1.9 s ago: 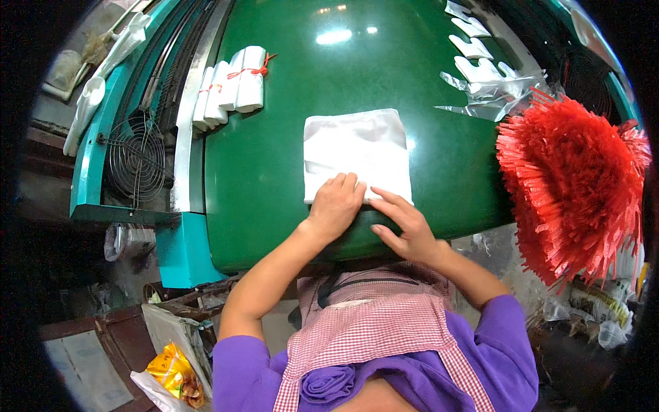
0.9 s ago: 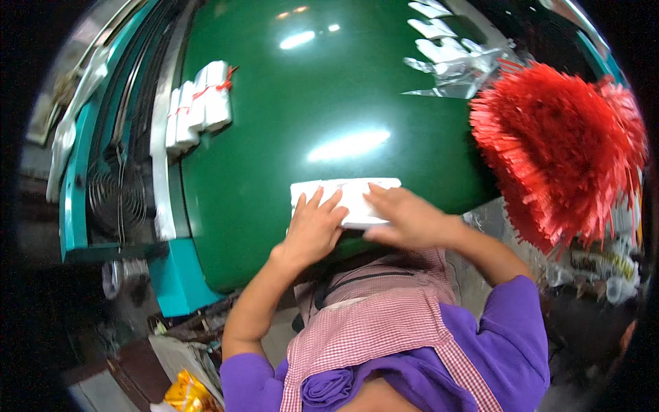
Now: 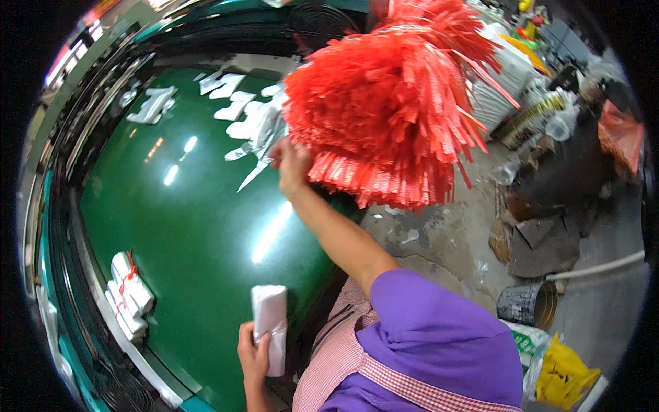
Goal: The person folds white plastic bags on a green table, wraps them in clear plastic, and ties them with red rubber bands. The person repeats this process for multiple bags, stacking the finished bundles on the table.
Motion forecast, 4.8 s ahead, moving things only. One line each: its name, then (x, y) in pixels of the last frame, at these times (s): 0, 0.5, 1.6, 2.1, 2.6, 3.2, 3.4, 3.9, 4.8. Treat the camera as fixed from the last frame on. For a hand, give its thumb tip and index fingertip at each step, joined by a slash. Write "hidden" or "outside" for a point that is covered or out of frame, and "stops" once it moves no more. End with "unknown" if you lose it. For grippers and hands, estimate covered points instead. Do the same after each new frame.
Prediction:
folded bundle of white plastic bags: (270, 328) (219, 344) (253, 318) (263, 332) (171, 251) (138, 271) stops
red plastic tie strip: hidden (214, 333) (226, 321) (236, 335) (168, 251) (133, 264) stops
left hand: (266, 335)/(259, 327) (217, 350)/(211, 333) (236, 323)/(236, 328) (212, 323)/(214, 331) (164, 304)/(157, 295) (156, 287)/(146, 272) (161, 289)/(154, 275) (162, 289)/(157, 276) (165, 292)/(159, 278)
right hand: (284, 139)/(277, 150) (292, 351)/(292, 344) (237, 321)/(240, 324) (276, 350)/(268, 344) (175, 265)/(168, 246) (185, 138)/(183, 130) (166, 142)/(165, 135) (169, 138)/(169, 129) (170, 137)/(166, 129)

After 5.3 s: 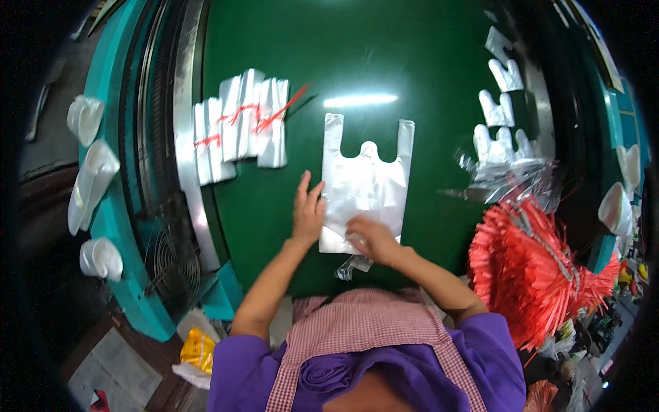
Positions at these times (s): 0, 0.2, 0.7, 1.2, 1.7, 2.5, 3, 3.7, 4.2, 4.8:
stack of white plastic vest bags: (364, 196) (364, 226) stops
single clear plastic bag: hidden hidden (366, 227) (452, 101) (333, 244) (306, 292) (304, 298) (326, 302) (332, 305) (325, 293)
left hand: (321, 199)/(320, 181) (327, 231)/(320, 212) (328, 226)/(323, 219) (330, 226)/(320, 215) (329, 223)/(347, 212) (298, 269)/(308, 269) (298, 277)/(306, 273) (329, 285)/(334, 281) (331, 291)/(342, 287) (314, 266)/(315, 260)
right hand: (352, 241)/(351, 230) (358, 237)/(364, 221) (370, 215)/(375, 210) (472, 96)/(469, 95) (365, 277)/(360, 273) (415, 351)/(399, 344) (369, 264)/(367, 244) (382, 401)/(375, 411) (354, 299)/(359, 286) (333, 286)/(336, 278)

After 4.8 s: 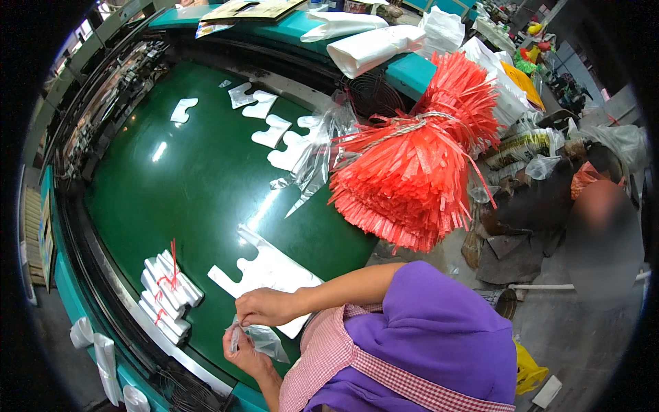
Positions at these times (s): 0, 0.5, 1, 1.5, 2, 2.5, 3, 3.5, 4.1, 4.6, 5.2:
single clear plastic bag: (257, 338) (252, 336) (254, 336) (253, 330) (248, 324) (241, 322) (246, 329) (238, 324) (235, 327) (242, 321) (242, 325)
left hand: (235, 327)/(236, 324) (231, 330)/(237, 332) (226, 330)/(226, 326) (238, 329)/(235, 327) (256, 326)/(243, 324) (249, 325)/(238, 321) (245, 324)/(242, 323) (220, 330)/(225, 324) (234, 320)/(231, 316) (253, 320)/(236, 311) (244, 324)/(225, 317)
right hand: (247, 328)/(248, 323) (238, 329)/(238, 324) (232, 326)/(238, 321) (239, 321)/(242, 317) (244, 324)/(253, 319) (250, 316)/(254, 314) (253, 318)/(253, 314) (241, 300)/(243, 299) (240, 318)/(224, 295) (231, 309)/(216, 291) (234, 323)/(230, 321)

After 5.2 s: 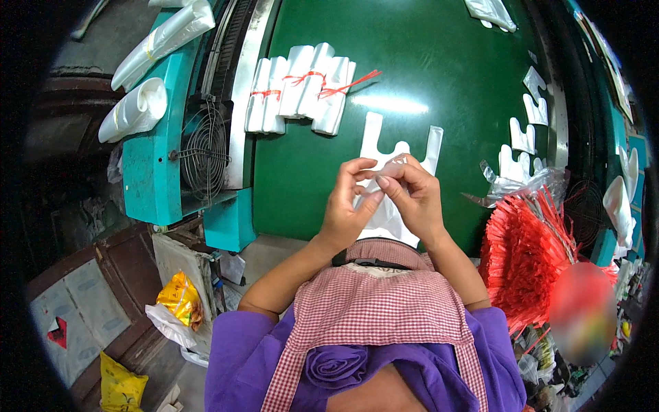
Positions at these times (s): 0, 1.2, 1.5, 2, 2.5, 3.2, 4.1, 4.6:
single clear plastic bag: (379, 191) (374, 201) (394, 199) (388, 171) (390, 170) (400, 159) (390, 163) (437, 171)
left hand: (378, 191)/(372, 163) (332, 160)/(342, 173) (340, 166)/(345, 174) (262, 136)/(267, 146) (253, 131)/(254, 133) (281, 112)/(288, 111) (304, 123)/(317, 118) (211, 137)/(224, 109)
right hand: (379, 183)/(377, 176) (377, 173)/(381, 171) (445, 154)/(437, 141) (501, 171)/(494, 164) (522, 187)/(515, 182) (515, 161)/(507, 149) (481, 161)/(475, 144) (557, 219)/(582, 173)

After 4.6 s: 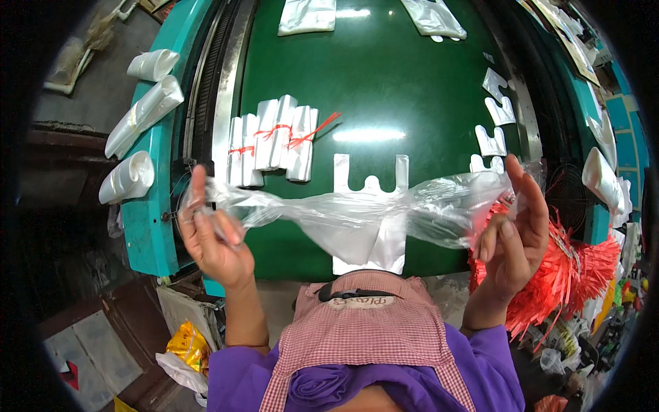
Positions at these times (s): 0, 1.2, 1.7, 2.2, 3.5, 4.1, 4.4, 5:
single clear plastic bag: (355, 216) (362, 167) (360, 201) (359, 186) (398, 166) (333, 212) (296, 200) (355, 259)
left hand: (193, 212)/(198, 190) (239, 221)/(249, 199) (215, 202)/(223, 192) (209, 211)/(219, 200) (328, 266)/(338, 265) (358, 219)/(354, 208) (316, 208)/(320, 203) (368, 262)/(376, 253)
right hand: (505, 224)/(524, 170) (488, 229)/(508, 166) (489, 236)/(508, 163) (496, 256)/(527, 175) (378, 169)/(374, 175) (347, 237)/(351, 234) (341, 252)/(344, 243) (347, 228)/(348, 227)

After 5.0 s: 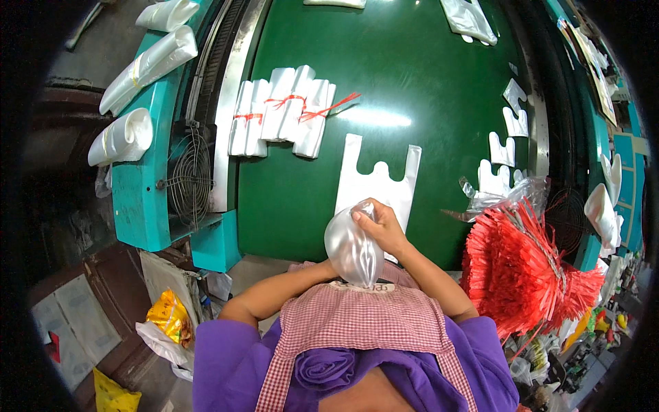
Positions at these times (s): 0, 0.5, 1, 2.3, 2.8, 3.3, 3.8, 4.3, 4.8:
stack of white plastic vest bags: (377, 203) (377, 203) (377, 203) (392, 202) (404, 185) (379, 152) (369, 158) (366, 186) (364, 193)
single clear plastic bag: (354, 245) (349, 256) (366, 230) (484, 168) stops
left hand: (365, 249)/(374, 241) (377, 250)/(378, 243) (370, 231)/(375, 219) (360, 214)/(356, 205) (355, 231)/(351, 200) (354, 159)/(351, 154) (333, 198)/(327, 174) (327, 224)/(324, 197) (311, 232)/(310, 211)
right hand: (353, 214)/(353, 212) (339, 239)/(341, 234) (384, 200)/(371, 200) (380, 254)/(375, 228) (404, 186)/(405, 178) (437, 163)/(444, 148) (399, 208)/(407, 189) (386, 263)/(384, 238) (384, 268)/(377, 251)

